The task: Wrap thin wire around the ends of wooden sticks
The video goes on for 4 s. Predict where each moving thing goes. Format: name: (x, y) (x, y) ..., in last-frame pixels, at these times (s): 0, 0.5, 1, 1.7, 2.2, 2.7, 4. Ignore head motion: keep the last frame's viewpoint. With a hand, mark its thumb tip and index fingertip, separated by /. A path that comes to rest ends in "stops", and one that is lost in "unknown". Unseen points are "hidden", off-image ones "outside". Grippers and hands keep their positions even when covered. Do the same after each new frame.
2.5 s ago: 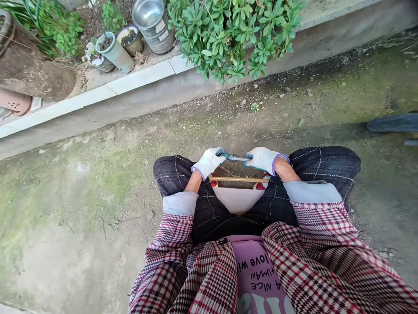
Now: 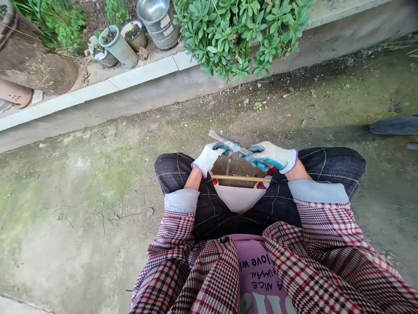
wooden stick wrapped with wire: (238, 148) (236, 169) (238, 157) (241, 141) (235, 159) (239, 166) (237, 147)
thin metal wire: (230, 154) (229, 162) hidden hidden (224, 160) hidden (229, 153)
left hand: (226, 149)/(228, 149) (225, 155)/(226, 155) (227, 157)/(231, 155) (227, 153)/(231, 151) (227, 157)/(227, 156) (227, 158)/(228, 158) (226, 145)/(223, 144)
right hand: (245, 159)/(242, 159) (249, 175)/(252, 175) unknown

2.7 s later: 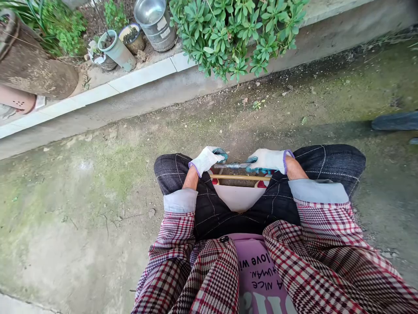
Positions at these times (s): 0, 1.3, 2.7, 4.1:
wooden stick wrapped with wire: (238, 166) (235, 146) (239, 154) (239, 163)
left hand: (225, 158)/(227, 158) (224, 144)/(221, 144) (229, 157)/(231, 158) (229, 159)/(231, 159)
right hand: (246, 169)/(251, 171) (238, 154)/(240, 154) (245, 159)/(248, 161) (243, 160)/(244, 159)

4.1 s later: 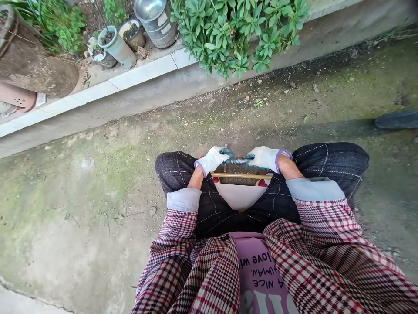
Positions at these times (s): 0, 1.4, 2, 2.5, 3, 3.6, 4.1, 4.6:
wooden stick wrapped with wire: (240, 161) (241, 159) (241, 142) (238, 164) (240, 150) (239, 144) (237, 164) (240, 151)
right hand: (244, 159)/(245, 157) (247, 164)/(252, 162) (242, 151)/(245, 151) (245, 172)/(250, 169) (246, 156)/(249, 157) (239, 151)/(243, 151) (244, 170)/(248, 168) (245, 157)/(249, 158)

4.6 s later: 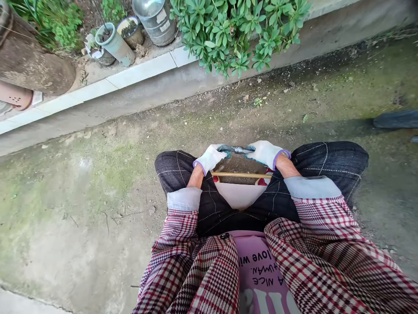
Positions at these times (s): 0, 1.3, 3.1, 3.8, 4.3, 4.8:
wooden stick wrapped with wire: (240, 150) hidden (240, 151) (241, 145) (239, 163) hidden

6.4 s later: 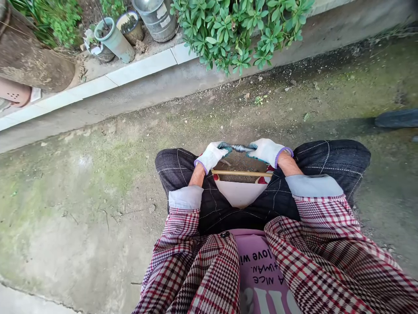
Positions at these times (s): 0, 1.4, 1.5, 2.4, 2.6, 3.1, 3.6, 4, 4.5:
wooden stick wrapped with wire: (240, 148) (240, 153) (240, 154) (241, 145) (245, 139) (235, 109) (221, 104) (217, 121) (218, 150)
left hand: (229, 151)/(231, 152) (227, 151)/(229, 150) (227, 150)/(230, 149) (232, 146)/(232, 144) (236, 137)/(234, 133) (233, 107)/(229, 111) (228, 117)/(226, 115) (220, 134)/(217, 133) (215, 150)/(216, 149)

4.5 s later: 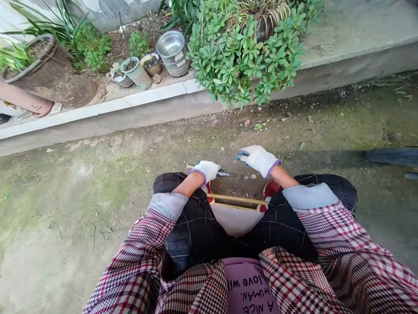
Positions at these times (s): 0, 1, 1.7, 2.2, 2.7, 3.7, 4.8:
wooden stick wrapped with wire: (218, 173) (216, 170) (223, 157) (222, 170) (231, 172) (229, 172) (224, 179)
left hand: (215, 173)/(216, 172) (215, 173)/(216, 170) (229, 166)/(230, 161) (219, 173)/(220, 170) (232, 182)/(235, 178) (229, 181)/(232, 178) (220, 182)/(223, 181)
right hand: (239, 158)/(238, 161) (244, 179)/(243, 182) (242, 167)/(239, 170) (240, 170)/(240, 174) (246, 165)/(244, 166) (243, 166)/(243, 168) (244, 168)/(246, 172)

